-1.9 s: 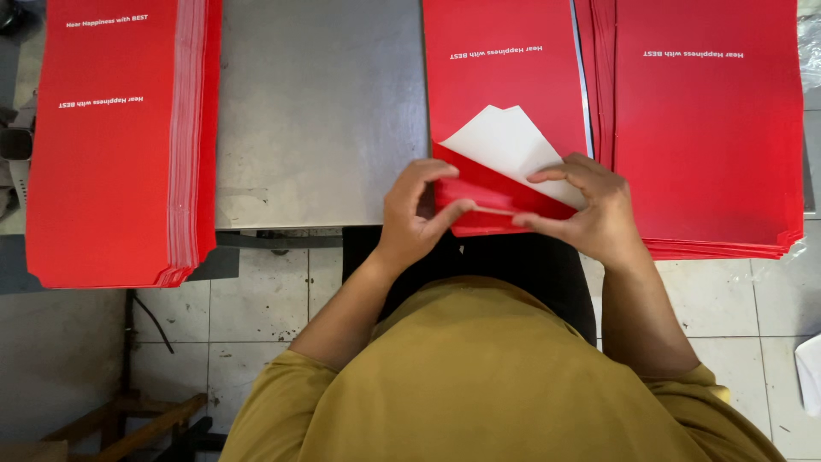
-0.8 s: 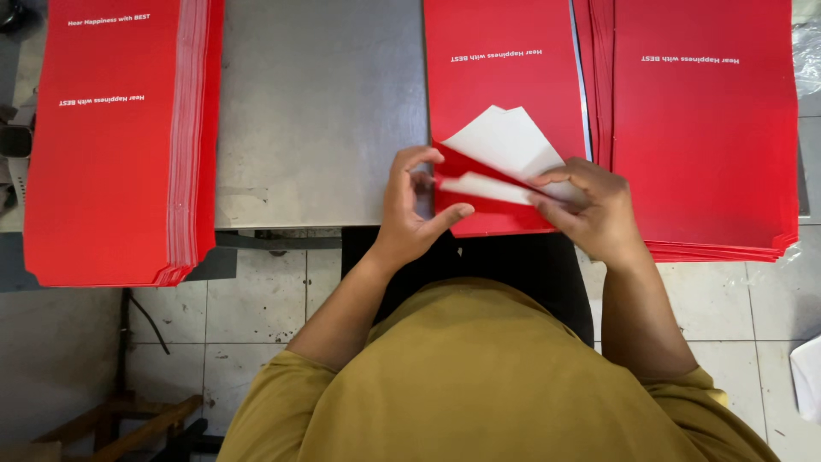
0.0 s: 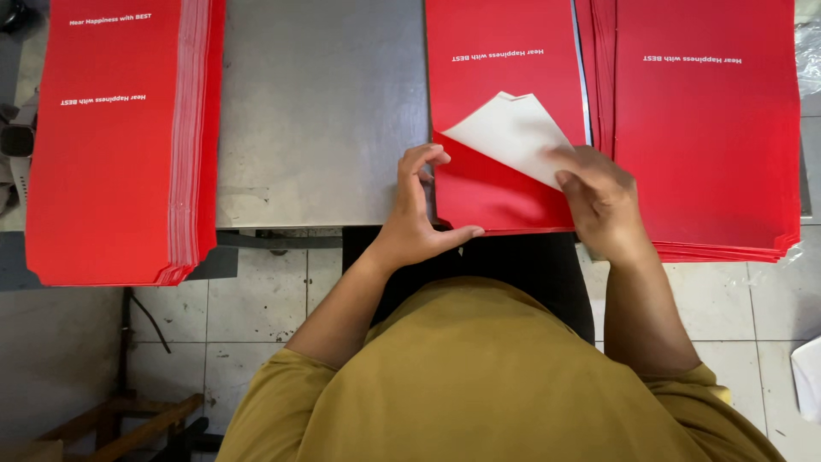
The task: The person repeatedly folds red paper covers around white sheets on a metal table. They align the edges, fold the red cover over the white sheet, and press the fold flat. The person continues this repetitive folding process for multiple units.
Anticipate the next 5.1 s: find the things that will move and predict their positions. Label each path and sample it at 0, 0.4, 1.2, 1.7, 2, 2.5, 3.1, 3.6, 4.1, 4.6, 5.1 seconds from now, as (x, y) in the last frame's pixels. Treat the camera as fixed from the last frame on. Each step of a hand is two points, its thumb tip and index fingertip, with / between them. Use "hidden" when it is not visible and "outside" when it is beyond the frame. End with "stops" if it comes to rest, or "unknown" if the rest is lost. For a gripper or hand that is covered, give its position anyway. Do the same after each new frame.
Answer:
red cover sheet with white back: (507, 71) (505, 73) (501, 75) (500, 75) (503, 60) (513, 28) (560, 36) outside (505, 24) (492, 19) (492, 19)
red cover sheet with white back: hidden hidden hidden hidden hidden (461, 82) (461, 82) (461, 82) (461, 82) (496, 129) (496, 92)
left hand: (485, 233)/(440, 150) (458, 201)/(431, 158) (427, 202)/(422, 155) (440, 199)/(428, 156) (446, 197)/(430, 159) (448, 198)/(435, 182) (450, 199)/(450, 185) (459, 200)/(447, 188) (449, 202)/(449, 184) (462, 201)/(450, 188) (472, 205)/(446, 181)
right hand: (559, 170)/(550, 159) (540, 205)/(558, 134) (521, 208)/(520, 196) (524, 209)/(539, 188) (520, 203)/(535, 168) (568, 166)/(554, 147) (556, 224)/(551, 221) (527, 140)/(522, 133) (534, 131)/(527, 94) (508, 233)/(510, 192) (519, 207)/(518, 198)

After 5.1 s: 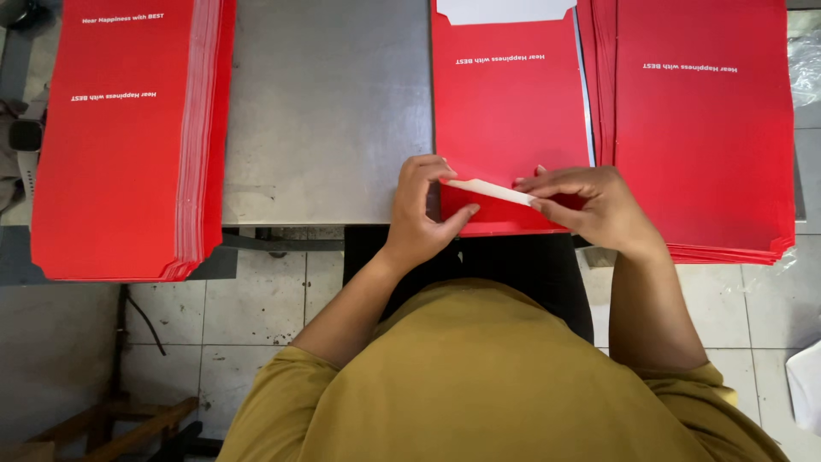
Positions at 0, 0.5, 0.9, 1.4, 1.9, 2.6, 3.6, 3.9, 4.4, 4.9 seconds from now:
red cover sheet with white back: (509, 90) (509, 76) (509, 78) (509, 76) (509, 73) (509, 65) (567, 75) (522, 44) outside outside
left hand: (479, 203)/(455, 179) (479, 202)/(447, 171) (461, 206)/(455, 177) (470, 207)/(454, 177) (480, 204)/(431, 188) (468, 196)/(436, 175) (469, 194)/(444, 164) (463, 197)/(445, 163) (469, 195)/(444, 160) (471, 196)/(449, 161)
right hand: (525, 206)/(524, 197) (524, 219)/(539, 204) (536, 189)/(539, 185) (521, 238)/(528, 193) (524, 210)/(535, 201) (521, 205)/(500, 175) (589, 202)/(578, 214) (550, 215)/(545, 199) (535, 169)/(527, 154) (534, 164)/(526, 142)

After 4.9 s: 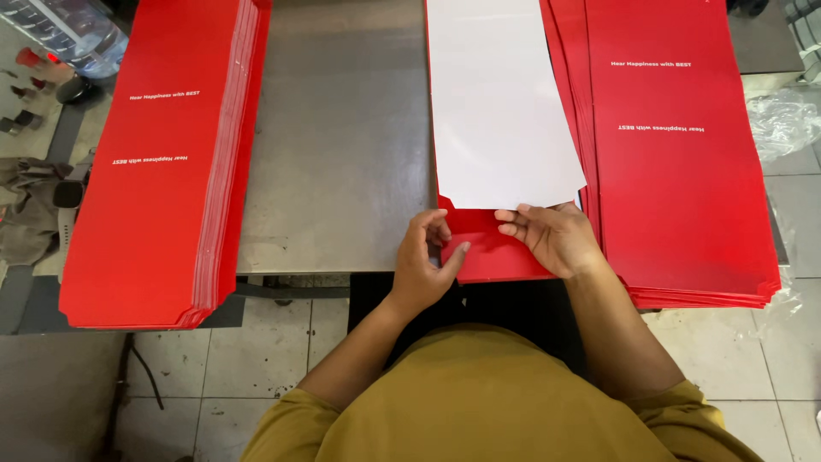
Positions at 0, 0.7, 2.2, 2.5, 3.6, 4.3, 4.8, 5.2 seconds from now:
red cover sheet with white back: (498, 71) (499, 65) (486, 62) (489, 58) (491, 47) (489, 47) (486, 1) (486, 1)
left hand: (467, 245)/(445, 214) (468, 245)/(450, 217) (468, 246)/(456, 218) (469, 247)/(458, 220) stops
right hand: (525, 214)/(517, 195) (524, 214)/(516, 198) (525, 215)/(518, 201) (520, 216)/(513, 199) (525, 204)/(517, 203) (527, 200)/(515, 198) (524, 207)/(517, 175) (524, 209)/(514, 178)

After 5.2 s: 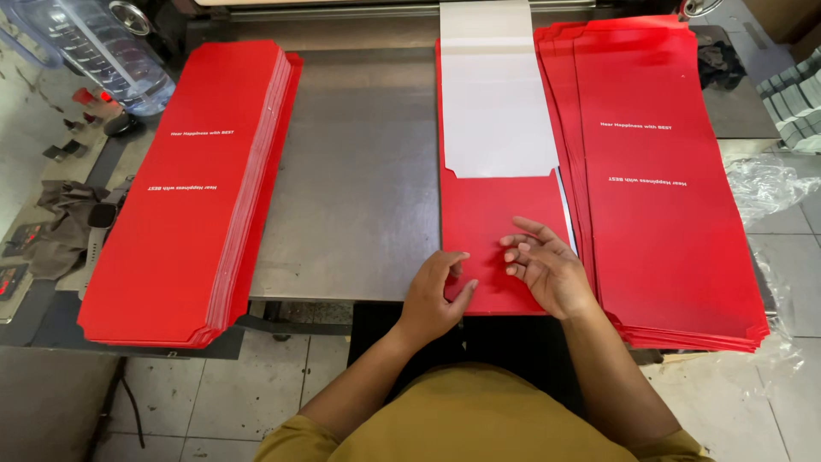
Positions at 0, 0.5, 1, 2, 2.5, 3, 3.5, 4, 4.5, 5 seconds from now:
red cover sheet with white back: (500, 205) (500, 205) (500, 205) (500, 205) (499, 148) (502, 148) (506, 146) (513, 141) stops
left hand: (475, 281)/(468, 257) (476, 282)/(468, 256) (454, 262)/(436, 234) (456, 263)/(436, 235) (450, 260)/(429, 235) (479, 280)/(467, 274) (490, 292)/(481, 270) (479, 274)/(449, 244) (474, 284)/(485, 272) (483, 302)/(487, 279)
right hand: (524, 248)/(515, 219) (534, 247)/(532, 223) (504, 315)/(505, 242) (518, 329)/(512, 242) (524, 282)/(530, 278) (535, 282)/(545, 279) (530, 296)/(571, 284) (535, 296)/(553, 265) (521, 285)/(533, 283) (514, 298)/(509, 253)

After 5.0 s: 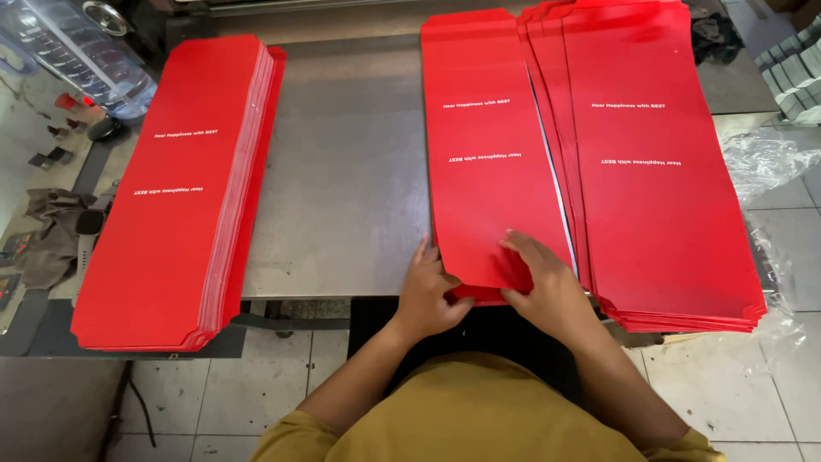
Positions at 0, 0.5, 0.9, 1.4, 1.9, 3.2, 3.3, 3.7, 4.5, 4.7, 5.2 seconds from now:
red cover sheet with white back: (489, 135) (492, 133) (564, 137) (510, 141) (489, 115) stops
left hand: (475, 293)/(478, 269) (479, 294)/(490, 279) (481, 293)/(490, 279) (481, 294)/(473, 293) (478, 294)/(488, 281) stops
right hand: (507, 288)/(500, 243) (526, 265)/(507, 235) (595, 269)/(594, 250) (523, 285)/(517, 287) (513, 249)/(505, 245) (515, 248)/(505, 238) stops

